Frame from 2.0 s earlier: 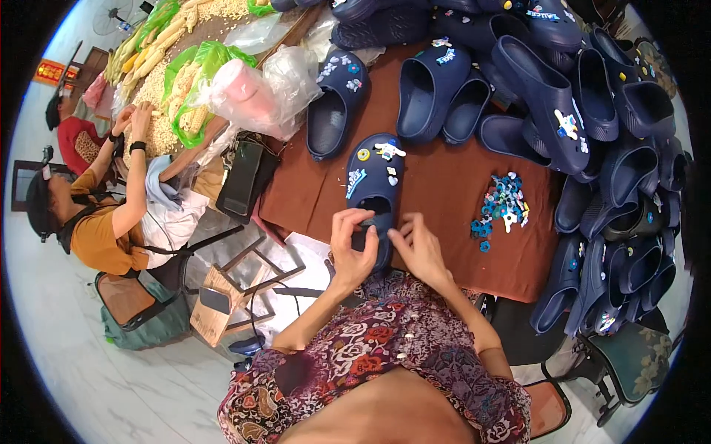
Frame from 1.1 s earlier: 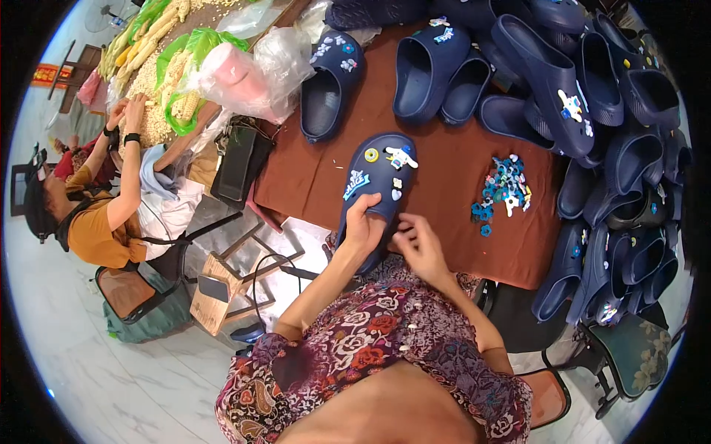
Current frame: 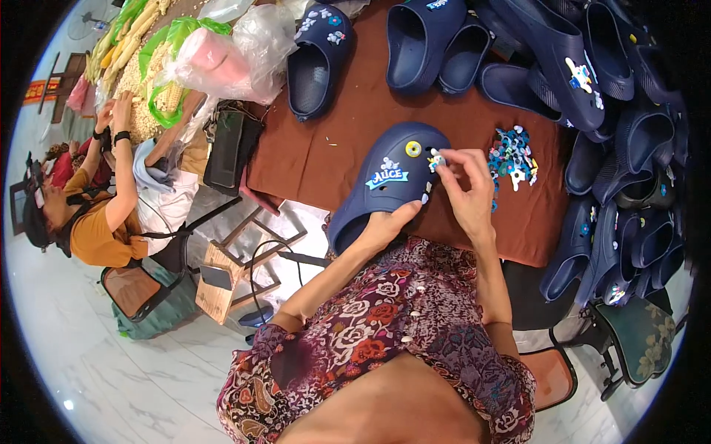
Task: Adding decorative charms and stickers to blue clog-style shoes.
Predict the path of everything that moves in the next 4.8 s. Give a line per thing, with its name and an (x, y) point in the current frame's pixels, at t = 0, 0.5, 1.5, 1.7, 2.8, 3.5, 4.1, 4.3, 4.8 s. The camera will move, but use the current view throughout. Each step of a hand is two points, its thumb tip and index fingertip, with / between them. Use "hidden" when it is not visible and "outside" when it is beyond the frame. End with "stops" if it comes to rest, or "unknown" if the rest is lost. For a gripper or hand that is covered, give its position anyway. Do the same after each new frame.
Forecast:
navy clog with yellow round charm: (387, 185) (390, 189) (391, 176) (390, 175) (384, 175) (378, 175) stops
blue flower charm: hidden hidden hidden hidden (487, 190) (399, 188) (394, 190) stops
left hand: (415, 203)/(412, 183) (424, 209)/(423, 190) (383, 167)/(393, 162) (381, 161)/(392, 159) (377, 179)/(392, 173) (395, 196)/(393, 181) (391, 191)/(389, 183) stops
right hand: (442, 169)/(444, 153) (419, 189)/(420, 175) (472, 185)/(471, 178) (487, 197)/(488, 192) (487, 191)/(489, 185) (409, 191)/(410, 183) (403, 200)/(405, 194) (400, 204)/(402, 197) (397, 205)/(400, 194)

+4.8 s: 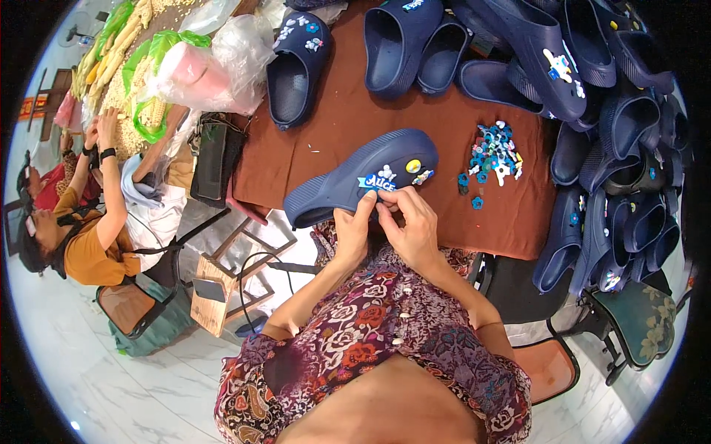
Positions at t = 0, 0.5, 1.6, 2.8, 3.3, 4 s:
left hand: (371, 193)/(371, 188) (355, 190)/(372, 193) (376, 194)/(370, 180) (356, 193)/(372, 189) stops
right hand: (382, 208)/(384, 197) (372, 208)/(383, 205) (391, 202)/(399, 193) (379, 196)/(393, 189) (380, 190)/(390, 189) (377, 187)/(391, 183)

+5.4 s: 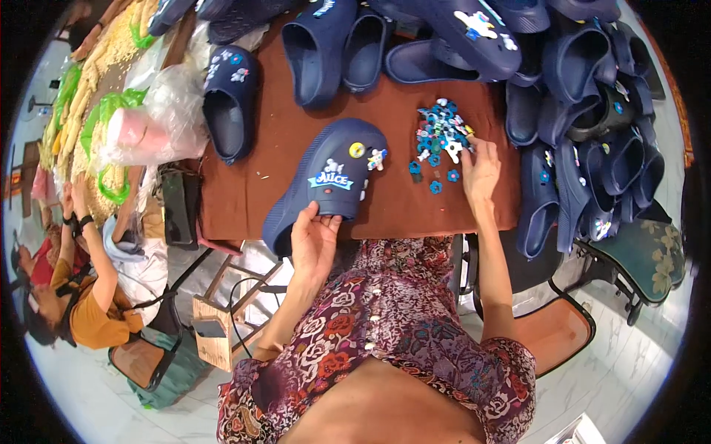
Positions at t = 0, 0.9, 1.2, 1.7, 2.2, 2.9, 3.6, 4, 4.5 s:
navy clog with yellow round charm: (325, 183) (325, 189) (326, 190) (327, 189) (325, 188) (321, 186) (235, 152) (202, 91) (210, 83)
small pink and blue charm: (471, 145) (346, 203) (346, 203) (350, 200) (343, 197) hidden hidden hidden hidden
left hand: (309, 202)/(315, 190) (328, 206)/(335, 199) (334, 208)/(340, 204) (344, 200)/(337, 187) (340, 193)/(329, 182) (337, 189)/(332, 178) (220, 167)/(228, 151) (178, 115)/(181, 110) (200, 88)/(204, 85)
right hand: (466, 150)/(471, 139) (352, 200)/(351, 194) (352, 199)/(358, 197) (354, 202)/(359, 200) (365, 199)/(367, 191) (359, 190)/(359, 174) (366, 190)/(363, 179) (367, 198)/(363, 189) unknown

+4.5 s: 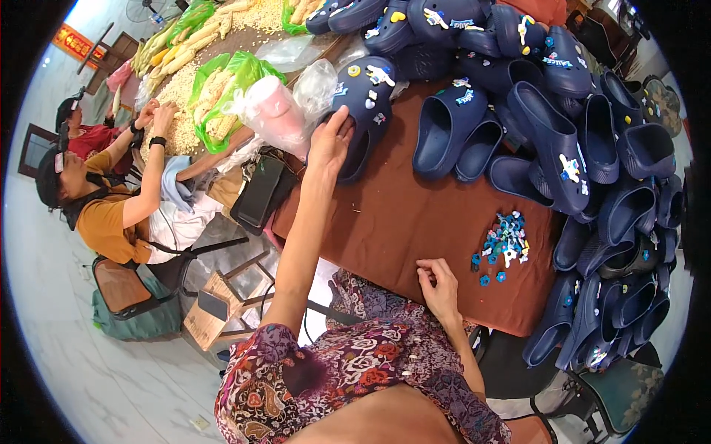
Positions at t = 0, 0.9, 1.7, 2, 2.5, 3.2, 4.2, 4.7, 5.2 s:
navy clog with green charm: (448, 130) (448, 130) (448, 130) (449, 127) (426, 187) (423, 224) (425, 253) stops
left hand: (344, 107)/(342, 105) (342, 114)/(338, 102) (352, 169)/(334, 148) (395, 215)/(395, 196) (398, 218)/(399, 202) (408, 215)/(415, 217) (412, 241)/(423, 240) (412, 244)/(421, 242) (406, 233)/(425, 232)

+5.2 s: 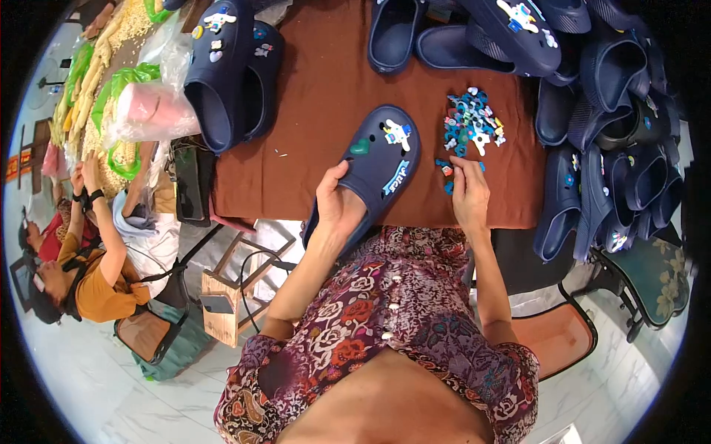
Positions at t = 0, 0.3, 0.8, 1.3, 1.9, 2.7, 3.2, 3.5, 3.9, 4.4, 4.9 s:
navy clog with green charm: (366, 175) (366, 176) (367, 178) (362, 185) (371, 184) (368, 186) (369, 187) stops
orange and white charm: (448, 171) (449, 170) (414, 170) (376, 178) (369, 180) (363, 181) (366, 183) (369, 185) (373, 195) (370, 177) (373, 173)
small pale blue mouse charm: hidden hidden hidden hidden hidden hidden hidden hidden hidden (456, 149) (425, 154)
left hand: (341, 161)/(367, 149) (340, 165)/(365, 156) (345, 176)/(358, 166) (365, 187)/(374, 179) (370, 179)/(377, 178) (357, 176)/(364, 175) (358, 178)/(368, 175) (362, 178)/(369, 177) (368, 187)/(374, 184) (364, 186)/(377, 172) (363, 201)/(392, 167)
right hand: (456, 169)/(456, 160) (451, 173)/(457, 166) (416, 173)/(419, 167) (383, 179)/(385, 174) (381, 184)/(384, 180) (420, 180)/(420, 172) (458, 161)/(461, 148) (458, 163)/(461, 152) (458, 151)/(458, 142) (458, 151)/(462, 146) (435, 155)/(436, 149)

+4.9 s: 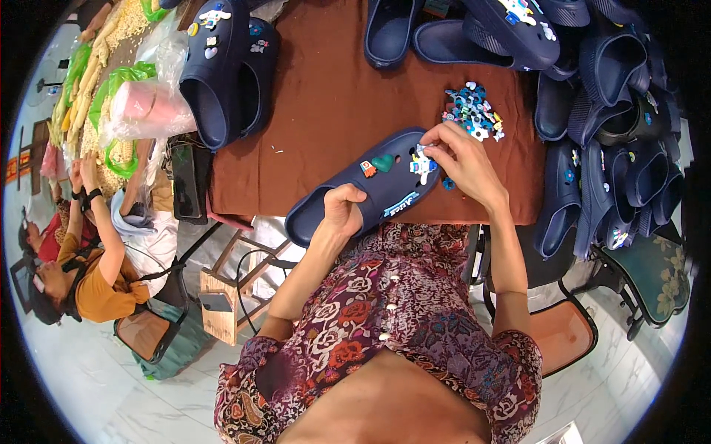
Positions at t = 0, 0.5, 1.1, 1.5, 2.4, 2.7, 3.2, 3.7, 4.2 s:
orange and white charm: (368, 169) (369, 172) (370, 175) (371, 177) (364, 169) (365, 170) (360, 162) (348, 156) (349, 156)
small pale blue mouse charm: (421, 149) (401, 163) (399, 162) (400, 164) (393, 157) (395, 159) (389, 152) (376, 141) (377, 141)
left hand: (358, 197)/(387, 162) (359, 201)/(381, 170) (361, 204)/(380, 177) (364, 206)/(381, 186) (357, 196)/(378, 170) (359, 197)/(379, 170) (359, 187)/(374, 168) (353, 181)/(368, 158) (363, 196)/(376, 165)
right hand: (431, 149)/(432, 143) (410, 163)/(409, 154) (402, 160)/(398, 150) (404, 158)/(404, 149) (397, 160)/(394, 141) (401, 170)/(398, 148) (455, 139)/(451, 132) (453, 167)/(453, 158) (409, 156)/(414, 133)

